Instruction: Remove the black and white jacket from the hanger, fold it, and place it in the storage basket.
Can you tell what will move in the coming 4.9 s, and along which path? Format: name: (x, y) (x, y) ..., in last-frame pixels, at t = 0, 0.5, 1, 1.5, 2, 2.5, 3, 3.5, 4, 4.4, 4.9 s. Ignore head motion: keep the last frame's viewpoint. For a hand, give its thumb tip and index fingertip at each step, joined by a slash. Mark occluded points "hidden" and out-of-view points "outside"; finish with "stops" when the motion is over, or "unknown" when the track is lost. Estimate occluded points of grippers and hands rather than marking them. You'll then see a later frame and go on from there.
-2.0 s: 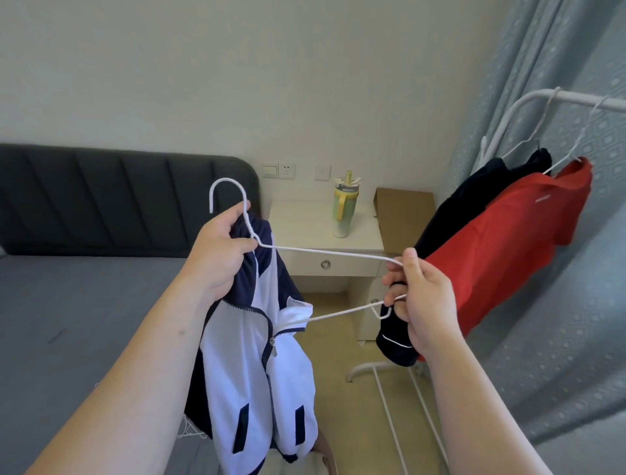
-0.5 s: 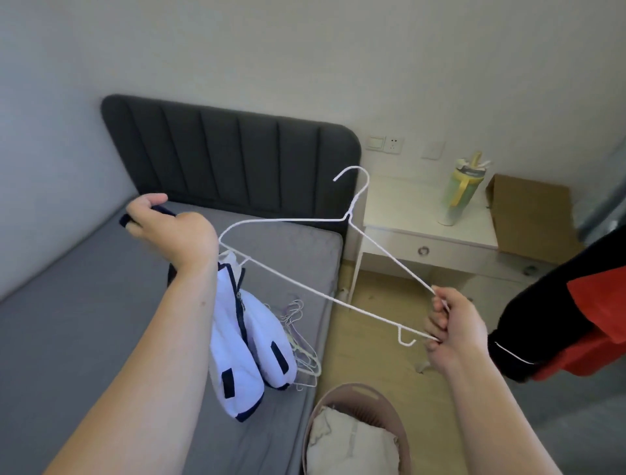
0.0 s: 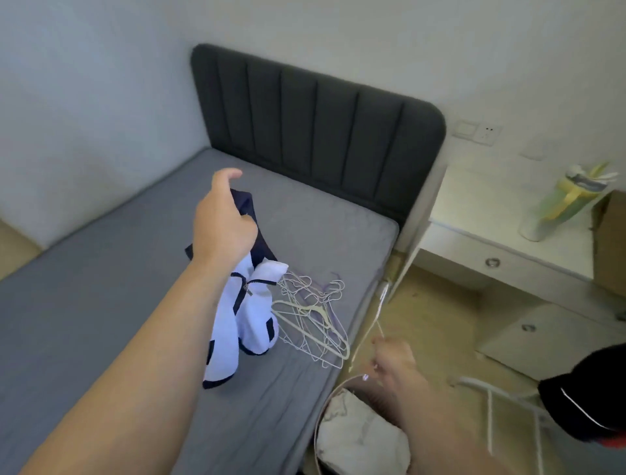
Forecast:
black and white zip jacket: (240, 299) (238, 310) (217, 302) (217, 297) (230, 282) (267, 291) (310, 372) outside outside outside outside
white wire hanger: (370, 333) (327, 338) (306, 335) (290, 319) stops
left hand: (234, 218)/(237, 174) (201, 237)/(234, 213) (185, 248)/(220, 247) (188, 222)/(223, 214) (155, 195)/(170, 184) (171, 208)/(187, 207) (154, 251)/(186, 227) (68, 339)/(99, 332) outside/(6, 448) outside outside
right hand: (375, 346)/(369, 347) (355, 351)/(352, 354) (321, 314)/(330, 317) (255, 284)/(257, 277) (315, 255)/(296, 237) (356, 221)/(350, 222) (452, 295)/(429, 265) (393, 429)/(387, 418) (317, 454)/outside outside outside

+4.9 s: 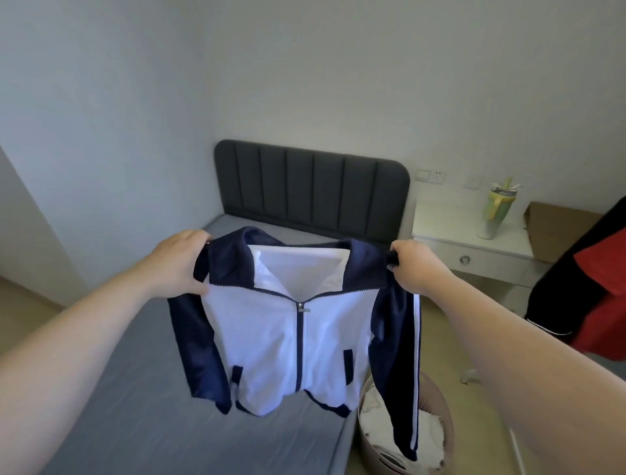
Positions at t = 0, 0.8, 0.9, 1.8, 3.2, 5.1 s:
black and white zip jacket: (298, 328) (287, 334) (281, 346) (291, 364) (334, 372) (352, 372)
left hand: (205, 289)/(210, 253) (175, 304)/(196, 291) (171, 322)/(191, 309) (225, 320)/(216, 320) (341, 347)/(342, 343) (381, 337)/(380, 341)
right hand: (394, 263)/(398, 265) (383, 299)/(386, 309) (374, 321)/(382, 332) (335, 302)/(342, 300) (408, 359)/(417, 351) (399, 367)/(397, 363)

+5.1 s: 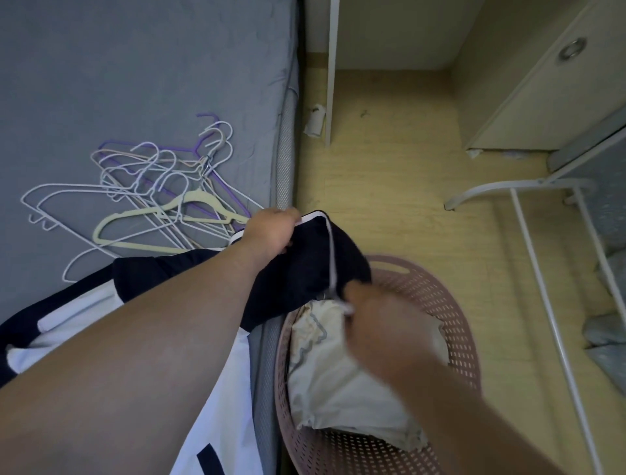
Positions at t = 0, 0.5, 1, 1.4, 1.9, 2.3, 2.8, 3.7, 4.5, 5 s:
black and white zip jacket: (220, 377) (148, 414) (106, 453) (113, 456) outside outside (126, 454) (87, 461) (112, 379) (103, 388)
left hand: (298, 217)/(297, 228) (160, 331)/(165, 327) outside outside outside (19, 470)/outside outside (5, 406)/outside outside outside

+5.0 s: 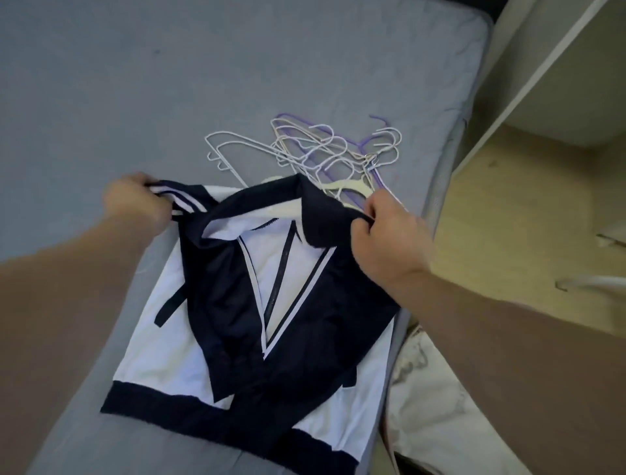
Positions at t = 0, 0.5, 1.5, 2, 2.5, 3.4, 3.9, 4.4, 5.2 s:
black and white zip jacket: (269, 328) (263, 344) (242, 347) (250, 359) (248, 361) (377, 371) (343, 363) (304, 367) (317, 375)
left hand: (164, 197)/(164, 191) (129, 339)/(133, 327) (373, 334)/(366, 317) (378, 424)/(350, 395) (360, 433)/(335, 399) (519, 452)/(514, 426) (365, 393)/(376, 401) (257, 360)/(222, 347) (355, 294)/(358, 275)
right hand: (368, 219)/(370, 220) (285, 449)/(293, 430) (385, 324)/(383, 299) (378, 329)/(392, 328) (385, 325)/(395, 325) (589, 310)/(596, 310) (402, 242)/(417, 224) (374, 315)/(380, 296) (346, 387)/(359, 387)

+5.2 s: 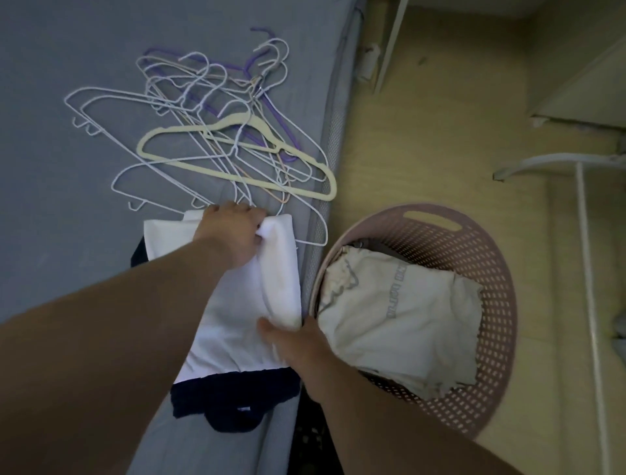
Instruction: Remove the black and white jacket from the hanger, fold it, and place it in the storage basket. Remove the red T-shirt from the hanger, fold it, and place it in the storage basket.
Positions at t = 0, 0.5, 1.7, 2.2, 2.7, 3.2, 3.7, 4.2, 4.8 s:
black and white zip jacket: (235, 318) (252, 324) (373, 320) (376, 319) (397, 265) stops
left hand: (258, 233)/(261, 213) (251, 233)/(240, 220) (374, 315)/(383, 249) (357, 345)/(394, 279) (352, 343)/(378, 293) (482, 279)/(462, 282) unknown
right hand: (250, 324)/(281, 319) (264, 377)/(291, 344) (412, 338)/(424, 269) (403, 331)/(422, 271) (413, 368)/(416, 300) (576, 335)/(551, 350) unknown

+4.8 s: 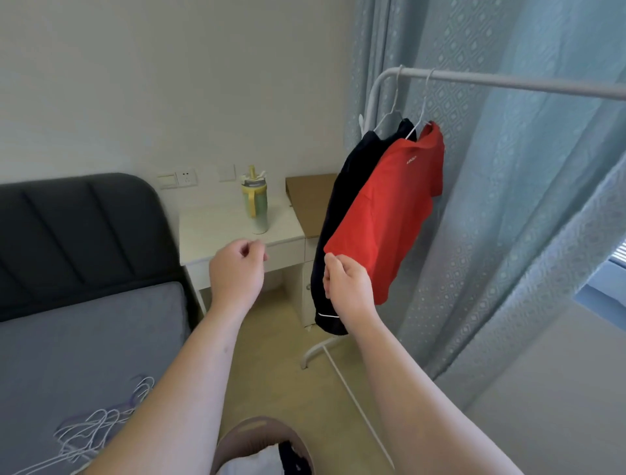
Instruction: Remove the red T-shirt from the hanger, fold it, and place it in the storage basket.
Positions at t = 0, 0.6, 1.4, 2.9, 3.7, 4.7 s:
red collared T-shirt: (391, 211) (391, 211) (386, 225) (363, 383) (256, 373) (170, 379)
white wire hanger: (415, 134) (415, 134) (416, 140) (310, 290) (202, 319) (96, 325)
left hand: (258, 243)/(266, 263) (298, 210)/(306, 227) (309, 181)/(318, 195) (292, 300)/(273, 270) (171, 281)/(174, 307) outside/(42, 279)
right hand: (331, 258)/(335, 278) (373, 206)/(364, 219) (394, 171)/(392, 164) (407, 310)/(370, 313) (292, 311)/(262, 317) (266, 334)/(260, 307)

